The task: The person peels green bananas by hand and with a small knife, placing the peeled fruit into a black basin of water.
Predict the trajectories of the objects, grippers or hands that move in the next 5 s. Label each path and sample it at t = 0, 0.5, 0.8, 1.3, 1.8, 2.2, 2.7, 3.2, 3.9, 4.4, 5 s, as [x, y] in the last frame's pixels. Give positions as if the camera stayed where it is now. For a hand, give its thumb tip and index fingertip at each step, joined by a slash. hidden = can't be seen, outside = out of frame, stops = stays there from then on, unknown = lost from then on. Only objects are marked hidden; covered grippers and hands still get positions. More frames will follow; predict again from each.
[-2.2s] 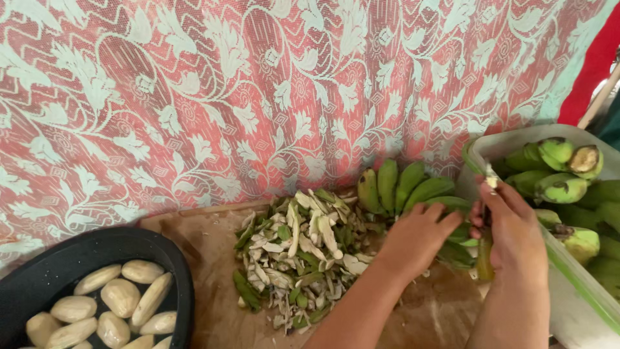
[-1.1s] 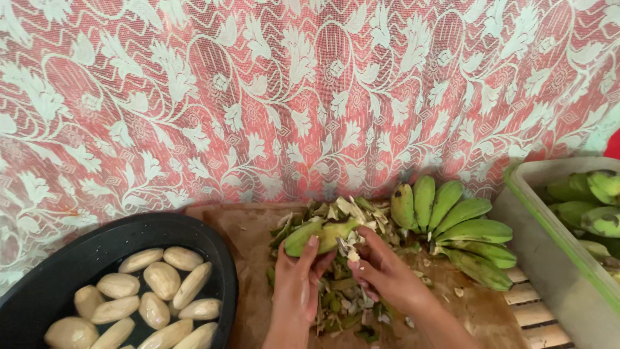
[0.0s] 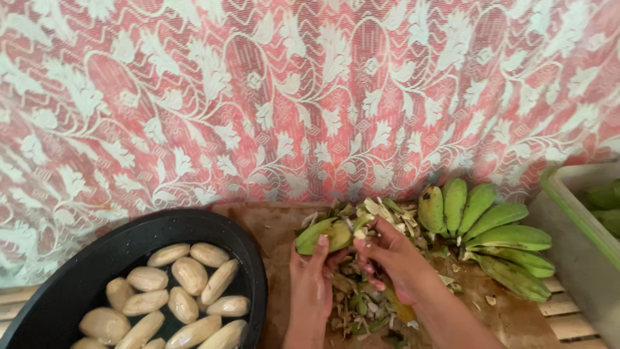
single green banana: [325, 237] [322, 234] [329, 233] [319, 244] [313, 236] [308, 229] [306, 227] [321, 225] [330, 232] [336, 236] [336, 230]
small knife with yellow handle: [381, 272] [383, 271] [389, 270] [380, 286] [372, 279] [387, 248] [390, 200] [379, 216] [362, 241] [371, 251] [393, 242]
left hand: [321, 238]/[317, 228] [325, 238]/[308, 224] [331, 239]/[317, 222] [304, 233]/[305, 219] [312, 233]/[301, 225] [315, 230]/[294, 210] [317, 230]/[301, 209] [331, 235]/[317, 210] [336, 248]/[327, 213] [338, 252]/[332, 220] [341, 244]/[330, 217]
right hand: [354, 242]/[355, 231] [357, 229]/[358, 226] [367, 234]/[375, 235] [354, 263]/[343, 244] [343, 252]/[345, 249] [375, 210]/[375, 224] [353, 190]/[365, 177] [360, 228]/[357, 189] [342, 246]/[344, 203] [355, 252]/[347, 222] [379, 215]/[370, 217]

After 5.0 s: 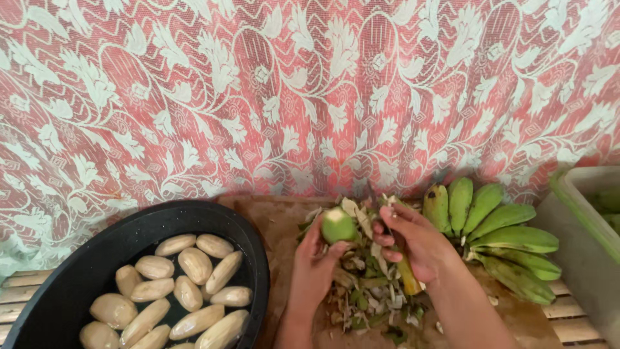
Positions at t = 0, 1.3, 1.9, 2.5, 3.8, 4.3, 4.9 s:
single green banana: [338, 227] [323, 225] [328, 224] [337, 227] [343, 230] [337, 224] [331, 223]
small knife with yellow handle: [395, 240] [376, 261] [372, 263] [379, 262] [392, 265] [395, 257] [378, 264]
left hand: [343, 241]/[332, 214] [318, 226]/[323, 219] [327, 228]/[327, 215] [340, 234]/[337, 217] [349, 244]/[336, 214] [329, 231]/[329, 215] [326, 233]/[326, 214]
right hand: [382, 213]/[373, 215] [357, 243]/[348, 220] [352, 245]/[347, 222] [360, 246]/[351, 219] [373, 239]/[360, 219] [379, 226]/[373, 203] [359, 251]/[352, 218]

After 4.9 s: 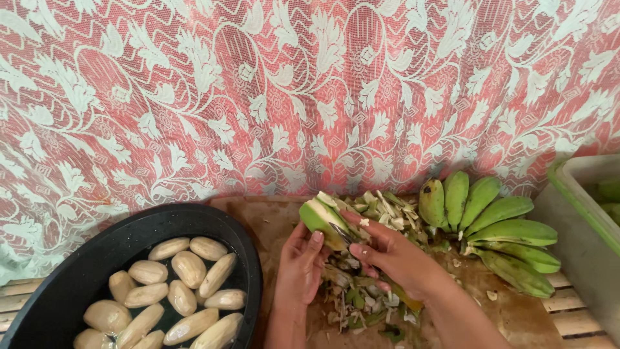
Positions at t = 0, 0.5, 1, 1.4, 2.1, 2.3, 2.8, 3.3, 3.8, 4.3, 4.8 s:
single green banana: [324, 222] [329, 222] [332, 223] [331, 224] [312, 225] [312, 226] [315, 226] [327, 228] [329, 228] [323, 228] [308, 219]
small knife with yellow handle: [371, 262] [380, 260] [381, 263] [384, 261] [367, 264] [362, 258] [372, 271] [383, 266] [383, 267] [394, 249] [386, 233]
left hand: [318, 233]/[318, 212] [327, 233]/[322, 207] [334, 240]/[325, 210] [328, 238]/[320, 211] [304, 222]/[308, 216] [307, 223]/[310, 217] [311, 223]/[311, 211] [326, 232]/[320, 209] [333, 234]/[322, 207] [324, 240]/[313, 206] [295, 225]/[294, 204]
right hand: [351, 250]/[343, 216] [357, 239]/[347, 215] [361, 236]/[350, 213] [363, 238]/[349, 218] [344, 254]/[337, 222] [340, 258]/[336, 225] [351, 246]/[341, 231] [359, 242]/[358, 244] [358, 246]/[353, 241] [378, 222]/[381, 225] [369, 231]/[390, 218]

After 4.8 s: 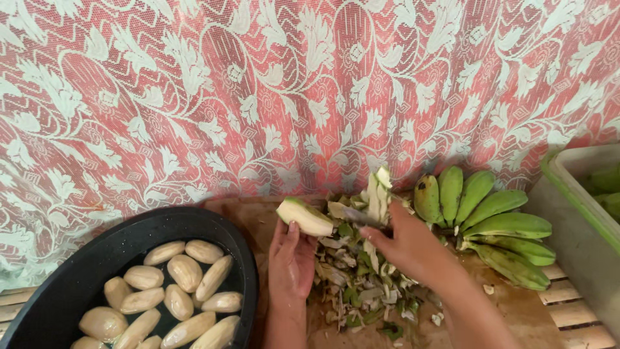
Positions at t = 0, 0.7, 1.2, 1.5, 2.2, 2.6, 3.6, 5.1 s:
single green banana: [305, 217] [298, 217] [320, 220] [326, 223] [331, 230] [317, 223] [319, 227] [334, 232]
small knife with yellow handle: [384, 230] [387, 220] [344, 246] [353, 251] [383, 249] [361, 262] [365, 264] [368, 258]
left hand: [292, 224]/[292, 203] [291, 224]/[280, 205] [320, 233]/[306, 206] [329, 236]/[315, 208] [332, 241]/[322, 212] [311, 233]/[300, 209] [318, 232]/[310, 209] [336, 240]/[327, 213]
right hand: [367, 228]/[387, 215] [365, 230]/[372, 193] [324, 242]/[320, 203] [335, 242]/[331, 207] [354, 226]/[346, 219] [340, 253]/[335, 219] [344, 238]/[335, 218] [346, 237]/[340, 209]

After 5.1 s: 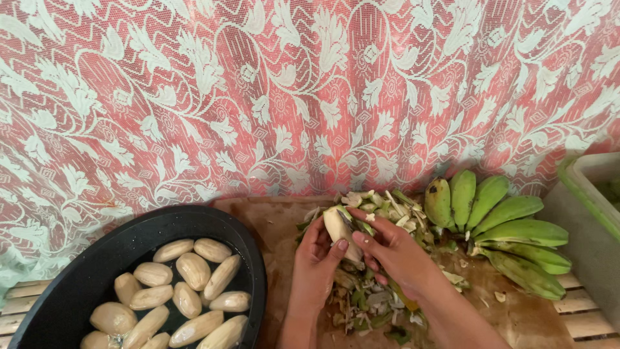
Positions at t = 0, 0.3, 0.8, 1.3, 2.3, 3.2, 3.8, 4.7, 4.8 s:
single green banana: [342, 233] [339, 232] [338, 235] [320, 226] [316, 225] [329, 228] [337, 234] stops
small knife with yellow handle: [376, 260] [385, 261] [388, 261] [399, 242] [362, 258] [380, 269] [382, 269] [392, 265] [390, 262]
left hand: [344, 241]/[335, 214] [338, 240]/[330, 212] [338, 248]/[333, 215] [310, 231]/[314, 207] [312, 228]/[312, 212] [329, 233]/[322, 209] [335, 239]/[327, 210] [338, 250]/[336, 217] [337, 243]/[331, 212]
right hand: [355, 239]/[349, 210] [364, 235]/[352, 215] [369, 238]/[354, 220] [381, 208]/[371, 215] [342, 256]/[337, 225] [363, 245]/[352, 226] [361, 249]/[349, 220] [374, 240]/[374, 241] [375, 236]/[370, 236]

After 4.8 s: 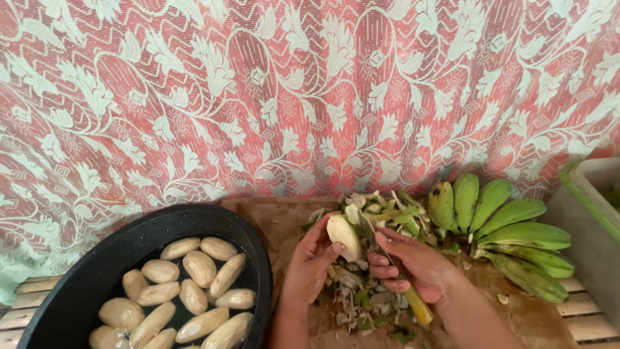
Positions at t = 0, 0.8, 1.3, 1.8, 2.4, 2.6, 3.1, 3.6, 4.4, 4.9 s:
single green banana: [344, 238] [330, 228] [332, 233] [330, 232] [338, 233] [342, 236] [341, 236] [333, 234] [322, 225] [316, 225]
small knife with yellow handle: [393, 264] [376, 271] [383, 269] [384, 264] [375, 270] [381, 268] [386, 272] [389, 265] [370, 271] [379, 265]
left hand: [341, 244]/[335, 214] [338, 238]/[324, 214] [334, 239]/[324, 211] [328, 236]/[320, 207] [345, 244]/[334, 216] [345, 244]/[337, 216] [347, 248]/[341, 213] [340, 247]/[331, 214] [326, 234]/[311, 208] [303, 233]/[301, 207]
right hand: [379, 238]/[374, 238] [353, 255]/[350, 223] [366, 249]/[354, 231] [362, 244]/[368, 211] [358, 244]/[350, 219] [363, 246]/[350, 222] [363, 253]/[351, 226] [374, 233]/[361, 220] [346, 248]/[339, 224] [358, 239]/[353, 226]

